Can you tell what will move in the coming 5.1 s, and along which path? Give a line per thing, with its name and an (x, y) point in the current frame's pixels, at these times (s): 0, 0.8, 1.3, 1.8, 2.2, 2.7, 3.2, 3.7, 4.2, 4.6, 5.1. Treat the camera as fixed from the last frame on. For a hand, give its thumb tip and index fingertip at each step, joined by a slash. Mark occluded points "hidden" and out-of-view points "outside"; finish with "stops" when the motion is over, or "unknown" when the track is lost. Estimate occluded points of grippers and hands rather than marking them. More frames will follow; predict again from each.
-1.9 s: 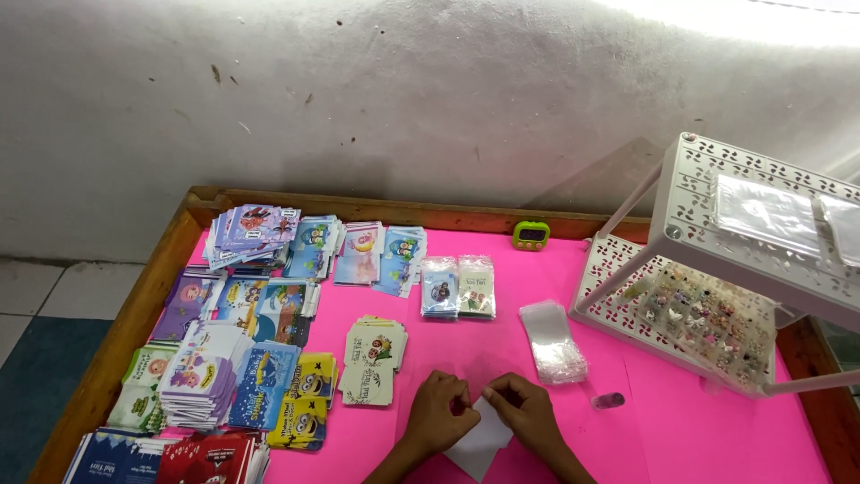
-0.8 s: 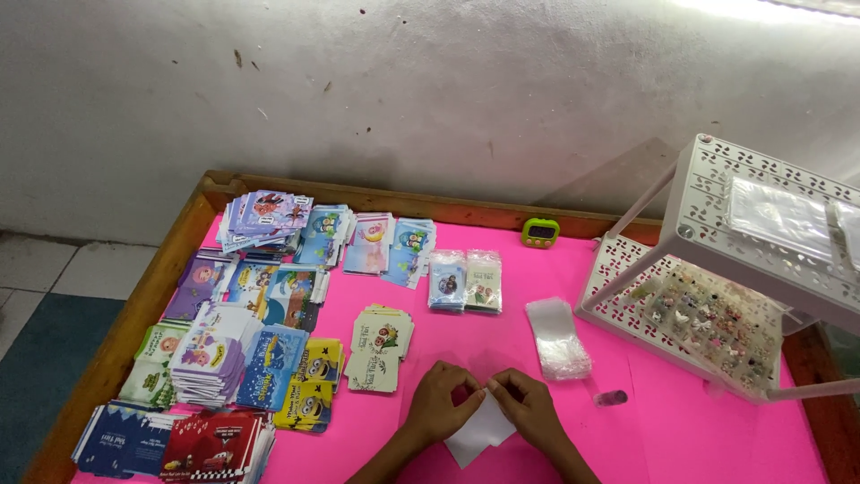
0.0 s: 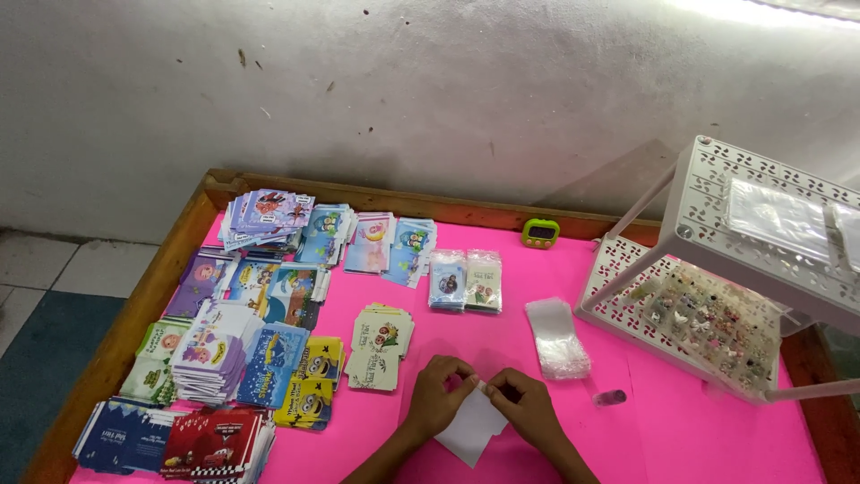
cream printed paper envelope: (472, 428) (463, 381) (485, 362) (495, 362) stops
left hand: (476, 378)/(475, 379) (447, 347)/(448, 350) (467, 369)/(464, 344) (469, 366)/(472, 345) (476, 377)/(468, 343) (474, 373)/(465, 344) (473, 371)/(464, 342) (474, 371)/(472, 352) (474, 370)/(479, 362) stops
right hand: (486, 389)/(490, 397) (512, 372)/(508, 360) (492, 385)/(489, 375) (500, 370)/(504, 361) (504, 368)/(524, 350) (503, 370)/(518, 350) (503, 370)/(518, 352) (503, 369)/(518, 352) (503, 367)/(516, 349) (490, 382)/(505, 353) (495, 378)/(503, 352)

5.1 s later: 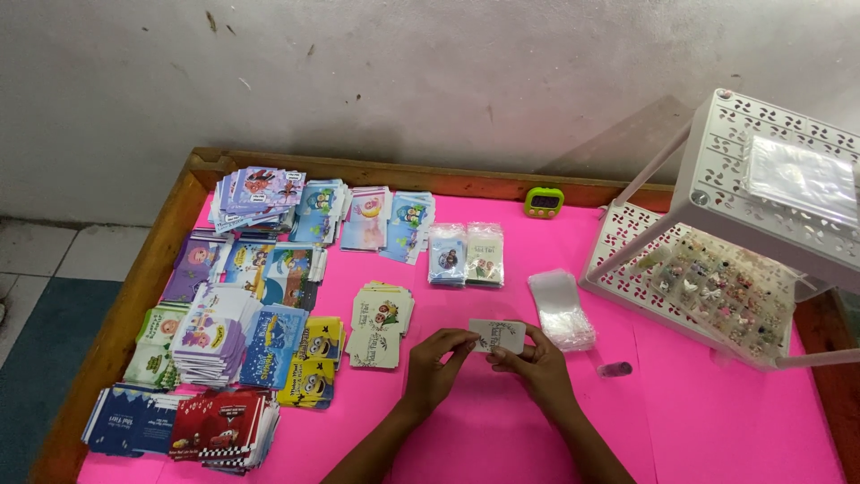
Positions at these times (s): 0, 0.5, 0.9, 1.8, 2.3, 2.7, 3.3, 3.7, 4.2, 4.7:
cream printed paper envelope: (497, 336) (495, 335) (503, 340) (504, 341) (505, 341) (506, 339) (496, 337) (504, 385) (490, 382) (488, 387)
left hand: (472, 345)/(476, 336) (473, 345)/(477, 334) (479, 350)/(483, 340) (478, 352)/(483, 338) (480, 354)/(483, 340) (480, 352)/(485, 337) (469, 344)/(475, 329) (484, 366)/(484, 364) (482, 355)/(480, 355) (479, 352)/(478, 355)
right hand: (496, 354)/(504, 327) (500, 354)/(504, 315) (485, 359)/(495, 333) (488, 359)/(492, 341) (486, 358)/(491, 340) (488, 357)/(492, 339) (505, 358)/(487, 340) (512, 346)/(489, 363) (490, 362)/(484, 361) (490, 362)/(490, 371)

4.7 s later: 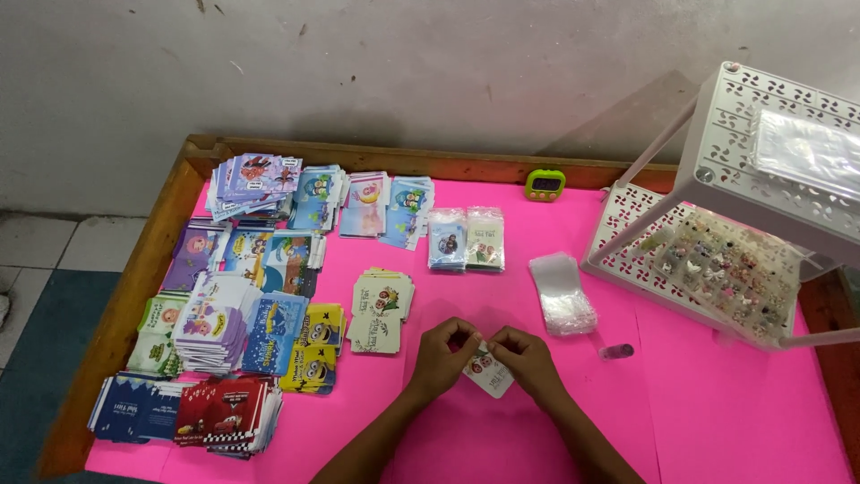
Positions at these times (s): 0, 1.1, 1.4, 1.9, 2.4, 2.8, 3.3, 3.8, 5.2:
cream printed paper envelope: (488, 371) (491, 367) (491, 365) (476, 347) (486, 363) (448, 325) (485, 332) (497, 326) (486, 334)
left hand: (478, 336)/(477, 340) (483, 339)/(485, 335) (485, 341)/(485, 338) (461, 319)/(463, 324) (476, 332)/(479, 335) (428, 303)/(433, 307) (478, 335)/(468, 303) (481, 338)/(476, 320) (480, 338)/(479, 331)
right hand: (490, 346)/(490, 355) (490, 341)/(488, 341) (490, 342)/(489, 344) (499, 340)/(496, 342) (489, 344)/(488, 349) (506, 342)/(505, 346) (494, 337)/(495, 334) (485, 344)/(493, 324) (495, 331)/(491, 327)

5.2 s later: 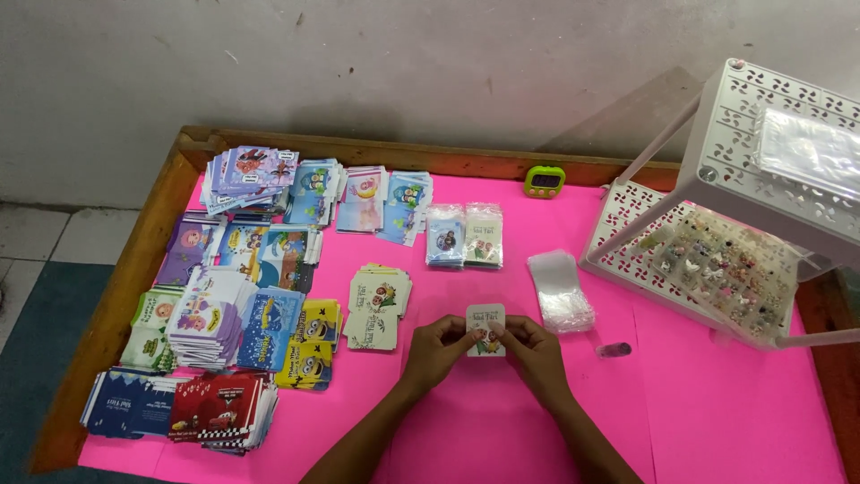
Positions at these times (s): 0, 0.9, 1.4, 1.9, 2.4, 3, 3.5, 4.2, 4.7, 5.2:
cream printed paper envelope: (485, 331) (490, 342) (484, 356) (487, 367) (475, 349) (486, 324) (489, 340) (480, 337) (486, 343) (490, 346)
left hand: (480, 336)/(478, 328) (482, 344)/(480, 323) (473, 331)/(472, 328) (478, 339)/(479, 341) (459, 322)/(459, 327) (456, 315)/(463, 308) (474, 337)/(472, 320) (460, 318)/(460, 318) (474, 346)/(474, 343) (482, 350)/(486, 340)
right hand: (494, 328)/(490, 324) (495, 336)/(497, 324) (492, 341)/(488, 340) (485, 346)/(480, 345) (492, 344)/(495, 350) (502, 335)/(501, 324) (514, 324)/(504, 308) (500, 334)/(498, 334) (564, 306)/(563, 292) (550, 305)/(552, 305)

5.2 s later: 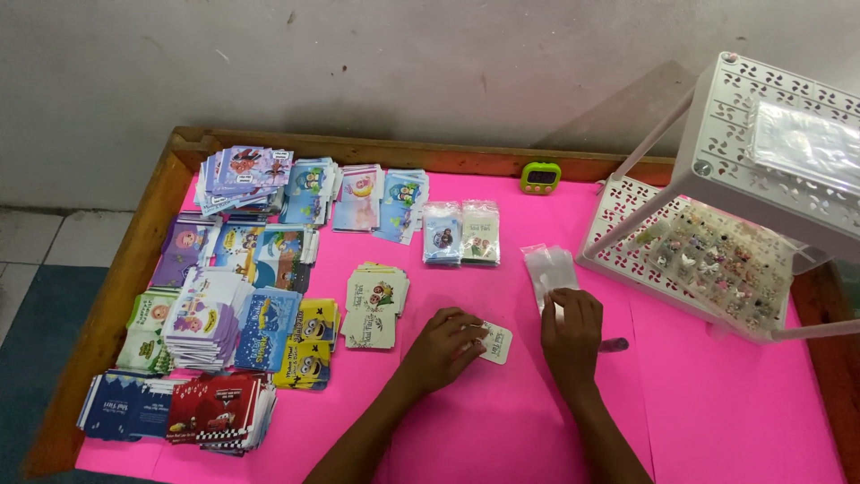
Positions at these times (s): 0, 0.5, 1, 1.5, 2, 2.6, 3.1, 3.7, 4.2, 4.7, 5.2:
cream printed paper envelope: (489, 342) (482, 339) (489, 333) (486, 333) (483, 337) (471, 315) (476, 310) (477, 312) (480, 313) (479, 313) (465, 301)
clear plastic sleeve: (546, 276) (456, 317) (451, 310) (448, 309) (468, 316) (474, 316) (483, 315) (487, 319) (488, 320) (489, 318) (465, 295)
left hand: (481, 346)/(485, 336) (443, 306)/(445, 290) (447, 306)/(449, 293) (449, 307)/(455, 294) (466, 321)/(472, 304) (463, 317)/(455, 290) (456, 314)/(458, 303) (466, 318)/(460, 320) (470, 321)/(465, 326) (459, 314)/(459, 299) (473, 326)/(463, 314)
right hand: (549, 299)/(551, 299) (497, 333)/(496, 308) (492, 334)/(497, 315) (492, 328)/(497, 316) (489, 337)/(495, 317) (488, 333)/(494, 316) (495, 329)/(498, 313) (491, 335)/(499, 332) (493, 331)/(500, 329) (494, 331)/(504, 326) (500, 324)/(492, 314)

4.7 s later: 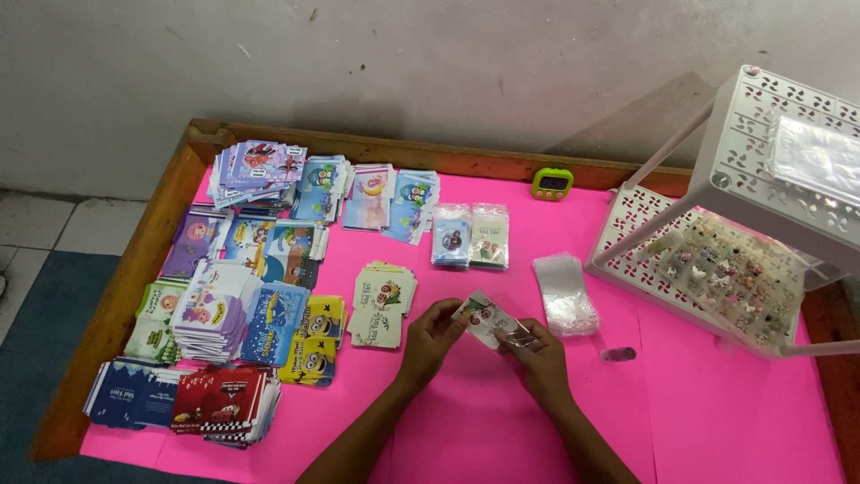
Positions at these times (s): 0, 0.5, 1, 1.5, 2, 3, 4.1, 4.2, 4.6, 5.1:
cream printed paper envelope: (485, 320) (472, 307) (489, 311) (489, 305) (491, 243) stops
clear plastic sleeve: (494, 325) (472, 301) (489, 304) (489, 301) (493, 236) (486, 237) stops
cream printed paper envelope: (380, 308) (380, 308) (380, 308) (380, 308) (380, 308) (380, 308) (375, 311) (376, 311) (473, 356) (479, 343)
left hand: (466, 320)/(466, 305) (479, 333)/(470, 320) (473, 328)/(473, 319) (475, 325)/(468, 309) (485, 343)/(487, 333) (416, 305)/(395, 290) (414, 308)/(402, 309) (417, 305)/(407, 310) (490, 333)/(487, 331) (487, 360)/(492, 334)
right hand: (500, 339)/(509, 334) (507, 332)/(498, 321) (505, 331)/(502, 330) (506, 329)/(507, 319) (504, 262)/(515, 251) (490, 352)/(487, 345) (490, 358)/(485, 348) (490, 358)/(486, 349) (607, 351)/(655, 350) (600, 353)/(626, 351)

